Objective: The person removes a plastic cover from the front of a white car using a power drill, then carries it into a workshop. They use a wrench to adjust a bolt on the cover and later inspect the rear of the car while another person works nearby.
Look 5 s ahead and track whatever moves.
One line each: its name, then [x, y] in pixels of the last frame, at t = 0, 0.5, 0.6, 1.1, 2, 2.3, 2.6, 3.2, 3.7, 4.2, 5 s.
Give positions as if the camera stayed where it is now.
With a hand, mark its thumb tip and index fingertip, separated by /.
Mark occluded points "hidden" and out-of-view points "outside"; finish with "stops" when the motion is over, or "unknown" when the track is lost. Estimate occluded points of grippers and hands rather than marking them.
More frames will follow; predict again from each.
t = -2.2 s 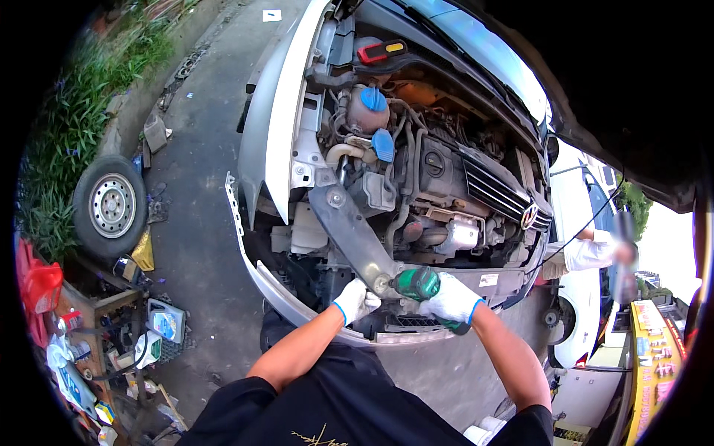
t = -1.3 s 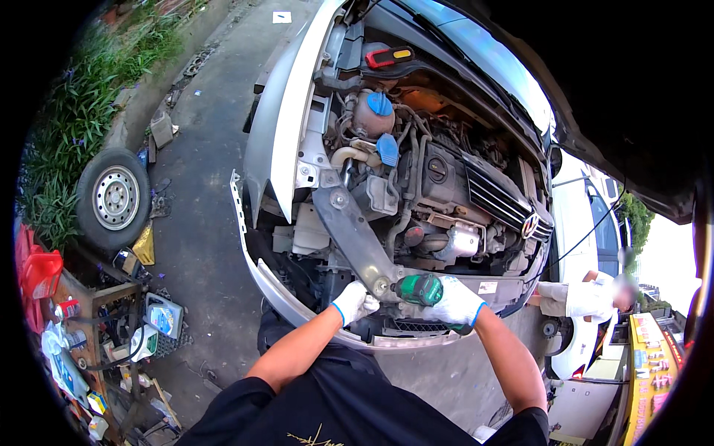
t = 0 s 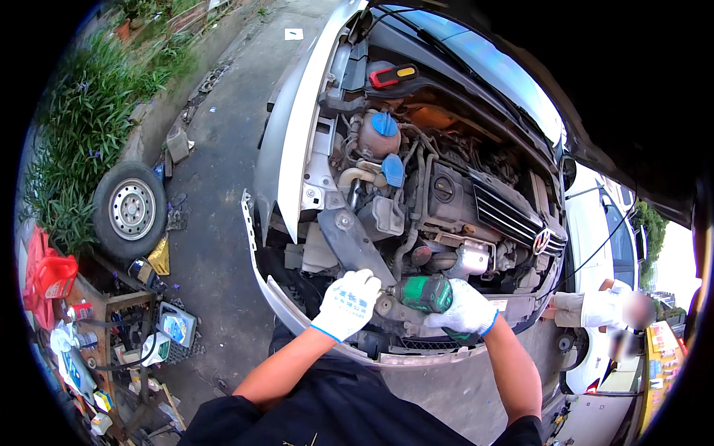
green cordless drill: [431, 297] [393, 261] [393, 255] [394, 219] [380, 210] [379, 207] [386, 210] [414, 209] [463, 296] [452, 311] [452, 314]
left hand: [378, 294]/[374, 289] [336, 270]/[335, 264] [334, 267]/[332, 260] [326, 237]/[334, 244] [344, 225]/[357, 223] [332, 231]/[343, 233] [349, 230]/[342, 219] [346, 226]/[341, 219] [337, 212]/[331, 212] [366, 306]/[362, 307] [381, 315]/[379, 307]
right hand: [426, 325]/[420, 300] [394, 295]/[377, 263] [393, 291]/[373, 256] [393, 251]/[384, 229] [387, 232]/[393, 229] [387, 233]/[394, 226] [393, 237]/[397, 231] [412, 242]/[406, 230] [455, 311]/[466, 284] [458, 326]/[470, 294] [457, 331]/[469, 302]

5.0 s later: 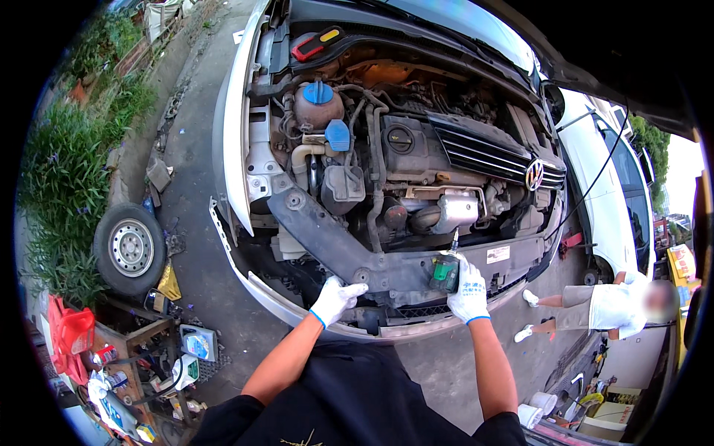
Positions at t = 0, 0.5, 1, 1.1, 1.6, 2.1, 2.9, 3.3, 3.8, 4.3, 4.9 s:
left hand: [364, 289]/[362, 281] [361, 276]/[359, 284] [366, 278]/[376, 270] [365, 274]/[378, 263] [363, 267]/[375, 264] [381, 282]/[389, 274] [385, 274]/[392, 275] [371, 277]/[378, 268] [370, 273]/[377, 265] [362, 284]/[366, 276] [354, 272]/[359, 236]
right hand: [456, 291]/[462, 257] [459, 293]/[466, 258] [382, 279]/[380, 266] [375, 277]/[373, 264] [395, 276]/[384, 269] [396, 276]/[391, 268] [399, 274]/[394, 269] [402, 280]/[394, 270] [381, 281]/[376, 272] [372, 290]/[370, 279] [365, 275]/[342, 268]

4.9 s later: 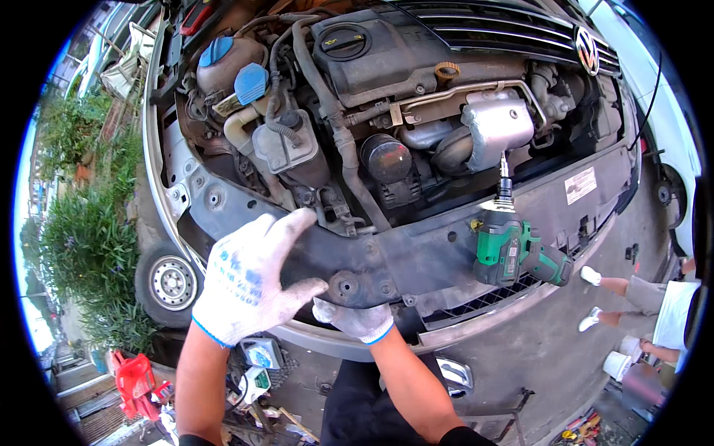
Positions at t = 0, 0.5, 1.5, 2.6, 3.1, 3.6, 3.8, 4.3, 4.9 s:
green cordless drill: [508, 248] [508, 248] [508, 248] [508, 248] [496, 250] [512, 281] [469, 277] [417, 258] [403, 252]
dark grey plastic cover: [303, 248] [312, 255] [260, 226] [262, 228] [246, 232] stops
left hand: [318, 286]/[306, 224] [331, 287]/[318, 234] [344, 298]/[332, 236] [351, 294]/[352, 264] [338, 259]/[344, 251] [373, 265]/[365, 239] [379, 263]/[371, 237] [383, 260]/[373, 247] [387, 257]/[379, 244]
right hand: [370, 269]/[331, 268] [369, 260]/[324, 249] [350, 280]/[334, 262] [348, 273]/[341, 254] [518, 287]/[542, 227] [498, 319]/[524, 234] [430, 342]/[451, 290] [389, 318]/[415, 277] [393, 309]/[399, 252]

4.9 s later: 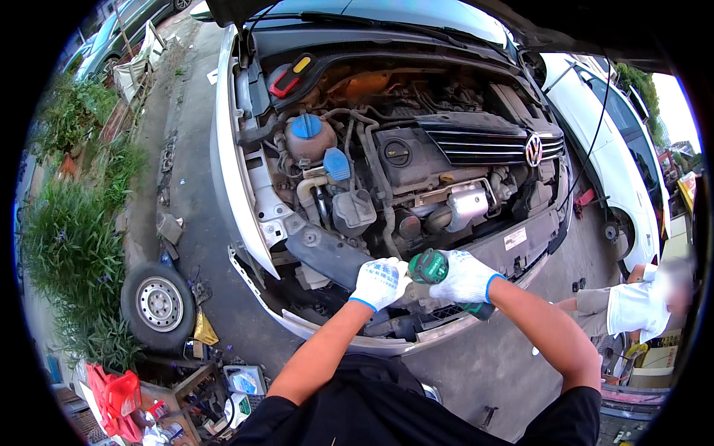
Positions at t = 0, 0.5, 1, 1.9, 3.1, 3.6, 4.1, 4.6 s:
green cordless drill: [432, 269] [443, 263] [455, 298] [435, 302] [441, 299] [439, 297] [445, 297] [449, 285]
left hand: [409, 277]/[403, 271] [415, 274]/[404, 265] [392, 279]/[396, 280] [408, 298]/[409, 292] [415, 300]/[417, 294] [416, 299]/[416, 296] [416, 298]/[414, 293] [411, 287]/[401, 284]
right hand: [434, 289]/[430, 269] [439, 290]/[441, 273] [447, 321]/[450, 305] [444, 315]/[437, 292] [443, 318]/[441, 295] [453, 307]/[432, 286] [455, 313]/[439, 287] [452, 311]/[446, 281]

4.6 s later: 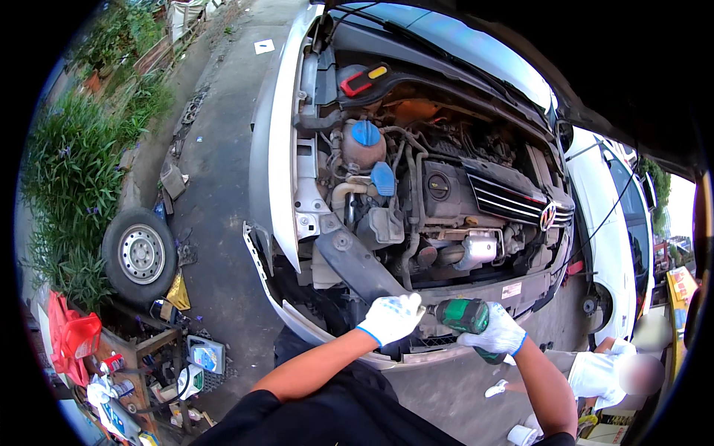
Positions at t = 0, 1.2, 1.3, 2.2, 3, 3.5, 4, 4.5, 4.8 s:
green cordless drill: [464, 318] [341, 208] [342, 207] [415, 219] [485, 301] [488, 307] stops
dark grey plastic cover: [361, 272] [361, 272] [361, 272] [361, 272] [361, 272] [358, 268] [375, 255] hidden hidden
left hand: [418, 311]/[408, 306] [336, 226]/[333, 221] [335, 226]/[333, 221] [337, 222]/[318, 216] [328, 257]/[328, 264] [295, 293]/[298, 313] [216, 406]/[227, 418] [160, 413]/[160, 415] [138, 398]/[136, 397]
right hand: [459, 341]/[457, 314] [368, 222]/[358, 213] [368, 222]/[359, 214] [424, 250]/[411, 201] [478, 320]/[506, 298] [365, 308]/[391, 258] [388, 290]/[402, 249] [238, 372]/[228, 321] [182, 373]/[170, 332]

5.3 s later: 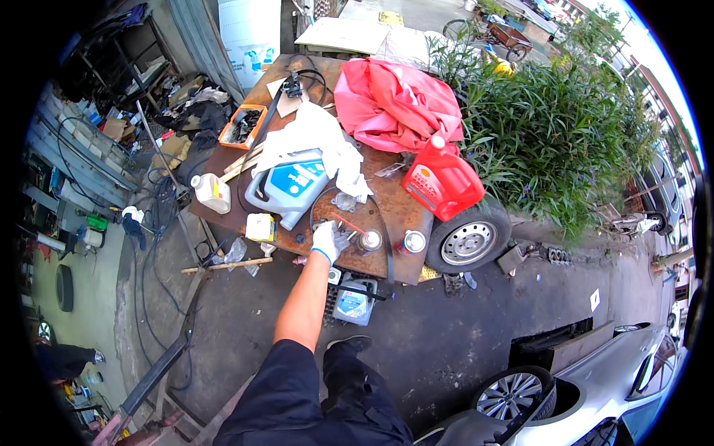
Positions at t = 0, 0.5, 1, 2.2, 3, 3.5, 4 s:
dark grey plastic cover: hidden [514, 413] [503, 432] outside outside outside outside
left hand: [332, 220]/[339, 223] [329, 267]/[340, 264] [508, 383]/[522, 394] outside outside outside outside
right hand: [490, 445]/[513, 423] [499, 442]/[506, 407] outside/[493, 430] outside outside outside outside

